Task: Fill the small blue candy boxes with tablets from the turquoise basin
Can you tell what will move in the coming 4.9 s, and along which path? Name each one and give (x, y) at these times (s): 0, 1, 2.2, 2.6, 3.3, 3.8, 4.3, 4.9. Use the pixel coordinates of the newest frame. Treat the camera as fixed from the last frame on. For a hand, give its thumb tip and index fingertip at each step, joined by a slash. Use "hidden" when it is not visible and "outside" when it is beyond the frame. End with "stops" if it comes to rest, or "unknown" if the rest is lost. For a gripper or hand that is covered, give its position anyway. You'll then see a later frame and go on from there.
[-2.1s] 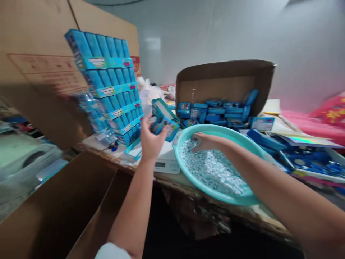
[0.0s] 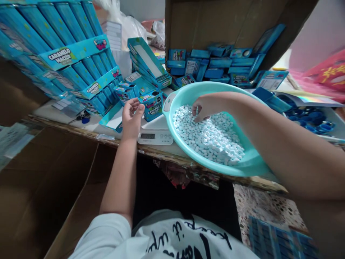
small blue candy box: (151, 105) (151, 105) (162, 97) (147, 104) (149, 106) (149, 106) (145, 98) (122, 93)
left hand: (142, 105)/(138, 100) (117, 103)/(123, 101) (156, 104)/(166, 89) (153, 110)/(144, 102) (118, 98)/(124, 99) (122, 100)/(122, 100) (158, 96)/(150, 93) (130, 94)/(122, 84)
right hand: (196, 122)/(194, 117) (197, 125)/(196, 121) (191, 115)/(195, 113) (190, 115)/(194, 113) (191, 123)/(192, 118) (194, 123)/(192, 118) (189, 121)/(192, 118) (186, 70)/(190, 68)

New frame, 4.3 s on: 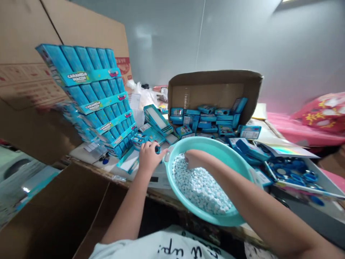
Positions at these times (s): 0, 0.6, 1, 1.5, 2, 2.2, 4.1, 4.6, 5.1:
small blue candy box: (154, 149) (138, 143) (133, 147) stops
small blue candy box: (184, 132) (184, 132) (183, 132) (182, 126) (173, 148) (182, 140) (185, 138) (189, 144) (197, 154)
handful of white and blue tablets: hidden hidden hidden hidden hidden hidden hidden (207, 148) (214, 142)
left hand: (163, 148)/(158, 146) (144, 144)/(139, 137) (140, 151)/(127, 137) (141, 156)/(135, 146) (179, 152)/(173, 138) (188, 145)/(180, 136) (189, 141)/(183, 134) (193, 148)/(186, 139) (197, 159)/(198, 151)
right hand: (187, 167)/(190, 164) (184, 128)/(186, 126) (178, 132)/(180, 130) (185, 131)/(180, 127) (179, 158)/(178, 151) (191, 161)/(191, 152) (190, 146)/(182, 151) (205, 137)/(203, 139) (216, 129)/(213, 134)

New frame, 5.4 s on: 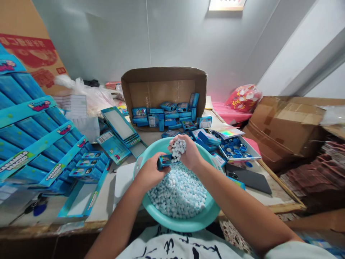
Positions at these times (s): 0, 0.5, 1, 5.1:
small blue candy box: (167, 162) (167, 161) (167, 161) (157, 156)
left hand: (170, 168)/(169, 157) (169, 167)/(168, 155) (169, 167)/(169, 156) (163, 161)/(154, 149)

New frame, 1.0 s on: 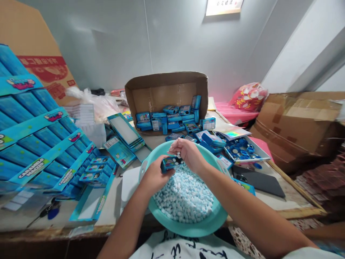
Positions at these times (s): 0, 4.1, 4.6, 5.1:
small blue candy box: (171, 164) (162, 159) (163, 160) (159, 158)
left hand: (174, 170)/(173, 159) (168, 164)/(158, 153) (168, 165)/(160, 153) (166, 162)/(156, 151)

